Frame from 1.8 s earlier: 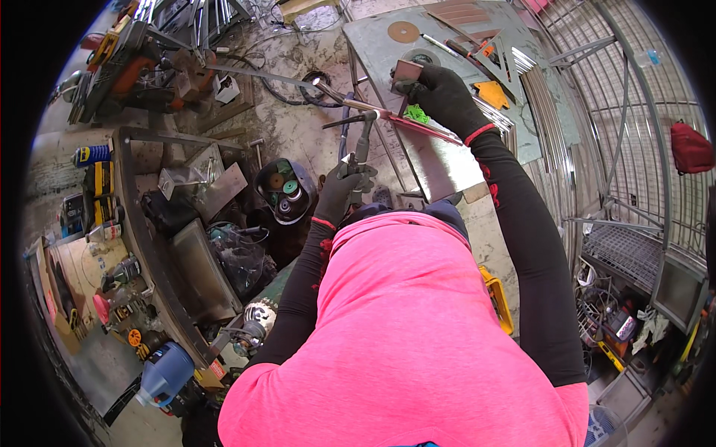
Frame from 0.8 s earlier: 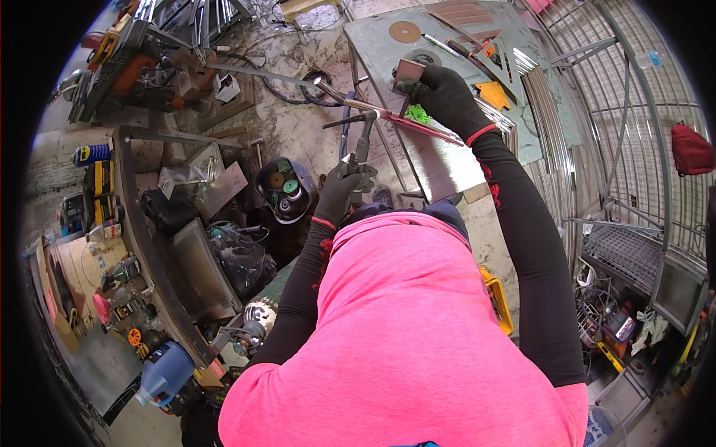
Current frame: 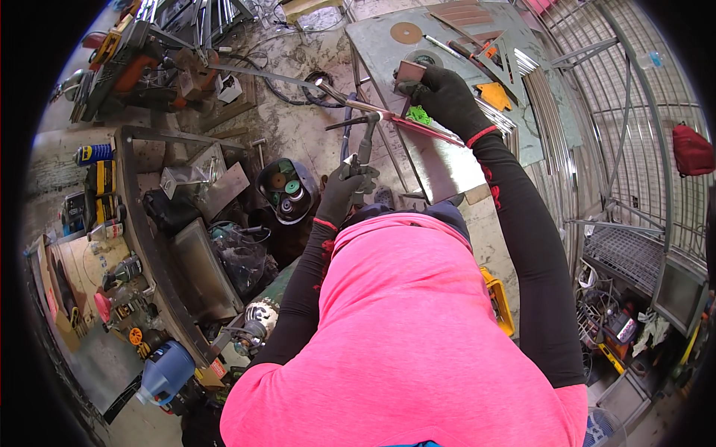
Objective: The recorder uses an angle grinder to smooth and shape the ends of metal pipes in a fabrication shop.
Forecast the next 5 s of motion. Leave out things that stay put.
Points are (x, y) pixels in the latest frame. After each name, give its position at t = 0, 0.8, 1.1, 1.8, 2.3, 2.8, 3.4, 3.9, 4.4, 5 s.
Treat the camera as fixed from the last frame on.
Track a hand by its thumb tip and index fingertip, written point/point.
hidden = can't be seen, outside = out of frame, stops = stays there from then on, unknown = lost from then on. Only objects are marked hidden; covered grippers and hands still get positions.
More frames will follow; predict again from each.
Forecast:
TIG welding torch with black cable: (365, 148) (364, 146) (350, 138) (271, 38) (300, 85) (341, 120) (359, 99) (333, 82) hidden hidden
bent steel pipe assembly with rod and flat plate: (414, 126) (415, 127) (413, 125) (447, 144) (438, 134) (459, 172) (459, 176) (441, 161) (439, 148) (449, 153)
left hand: (363, 177)/(366, 164) (362, 177)/(366, 164) (354, 168)/(359, 159) (271, 65)/(284, 58) (302, 97)/(304, 99) (346, 123)/(349, 114) (360, 102)/(354, 93) (339, 83)/(332, 77) (440, 129)/(446, 111) (488, 119)/(489, 122)
right hand: (401, 90)/(405, 82) (403, 90)/(407, 82) (410, 83)/(413, 83) (475, 104)/(473, 106) (475, 111)/(472, 111) (492, 151)/(504, 148) (488, 154)/(507, 154) (470, 188)/(483, 164) (457, 179)/(459, 166) (465, 177)/(473, 163)

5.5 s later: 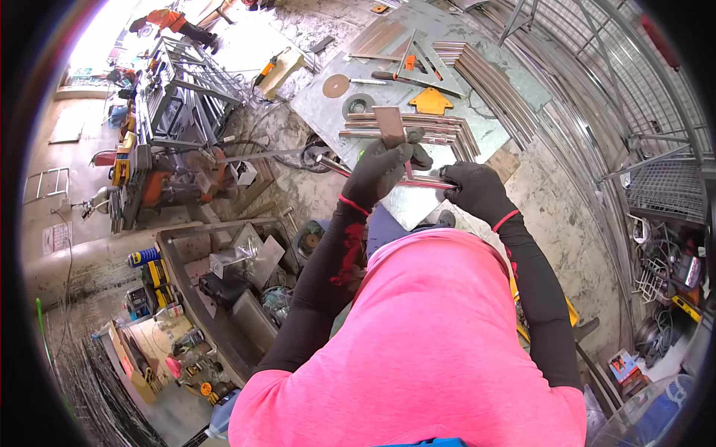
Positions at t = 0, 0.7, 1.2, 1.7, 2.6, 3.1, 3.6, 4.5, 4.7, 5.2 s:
bent steel pipe assembly with rod and flat plate: (407, 182) (415, 163) (432, 132) (439, 134) (426, 123) (427, 125) (439, 128) (499, 154) (523, 163) (539, 178)
left hand: (407, 150)/(423, 146) (411, 159)/(413, 149) (382, 165)/(385, 159) (375, 171)/(394, 154) (355, 163)/(370, 155) (348, 163)/(365, 159) (355, 163)/(364, 135) (437, 195)/(430, 189) (460, 202)/(450, 186) (387, 112)/(386, 108)
right hand: (446, 193)/(443, 177) (445, 173)/(432, 180) (445, 150)/(436, 133) (447, 134)/(442, 108) (451, 143)/(439, 121) (460, 142)/(442, 127) (455, 140)/(441, 120) (502, 135)/(495, 143) (529, 145)/(518, 152) (555, 167)/(529, 158)

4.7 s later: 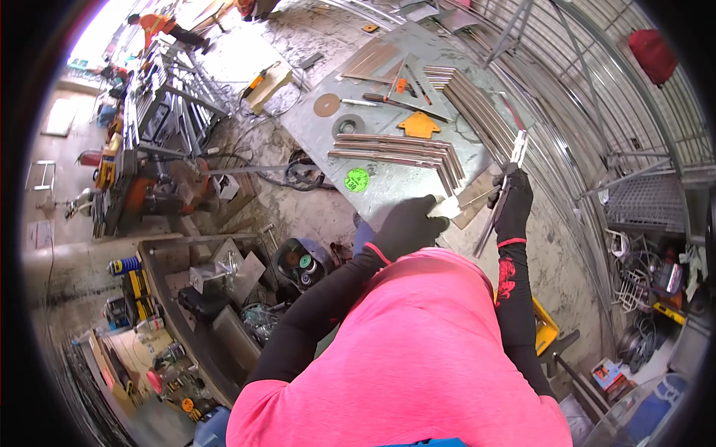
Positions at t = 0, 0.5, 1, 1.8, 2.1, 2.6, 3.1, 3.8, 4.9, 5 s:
bent steel pipe assembly with rod and flat plate: (506, 186) (520, 199) (499, 194) (458, 168) (457, 168) (458, 177) (458, 187) (453, 187) (427, 175) (417, 174)
left hand: (445, 223)/(435, 207) (376, 133)/(375, 130) (447, 130)/(448, 96) (431, 75)/(435, 74) (421, 75)/(428, 70) (426, 81)/(432, 80) (436, 89)/(440, 89) (435, 86)/(437, 84) (411, 86)/(391, 110) (392, 94)/(377, 119)
right hand: (512, 168)/(501, 175) (536, 189)/(511, 180) (515, 184)/(485, 177) (483, 208)/(460, 210) (490, 206)/(463, 211) (486, 213)/(456, 209) (482, 178)/(445, 178) (470, 187)/(462, 193) (468, 221)/(452, 218) (463, 220)/(454, 218)

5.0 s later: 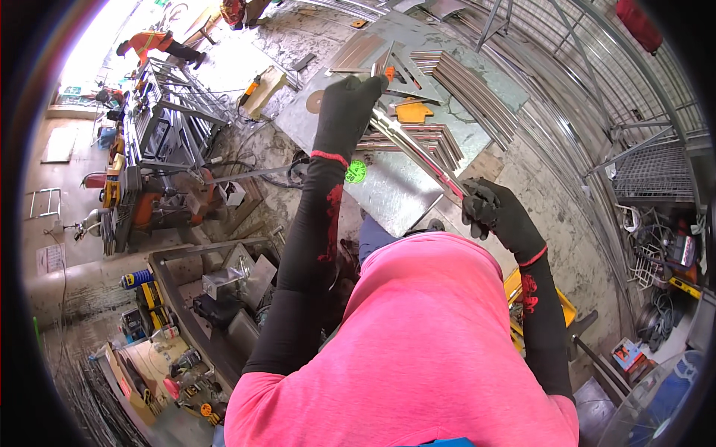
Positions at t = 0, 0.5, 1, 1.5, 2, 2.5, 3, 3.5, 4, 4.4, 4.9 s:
bent steel pipe assembly with rod and flat plate: (416, 154) (426, 170) (428, 172) (427, 168) (426, 171) (391, 187) (403, 187) (381, 180) stops
left hand: (385, 78)/(373, 104) (377, 135)/(393, 123) (396, 160)/(405, 153) (394, 167)/(405, 149) (391, 168)/(401, 161) (354, 177)/(357, 178) (366, 169)/(364, 177) (337, 165)/(336, 176) (336, 163)/(333, 175) stops
right hand: (467, 199)/(459, 198) (490, 215)/(491, 223) (486, 217)/(485, 218) (483, 213)/(481, 192) (484, 208)/(486, 188) (438, 204)/(445, 197) (451, 208)/(448, 191) (436, 199)/(437, 187) (437, 203)/(440, 187) (440, 201)/(442, 186) (449, 202)/(448, 187)

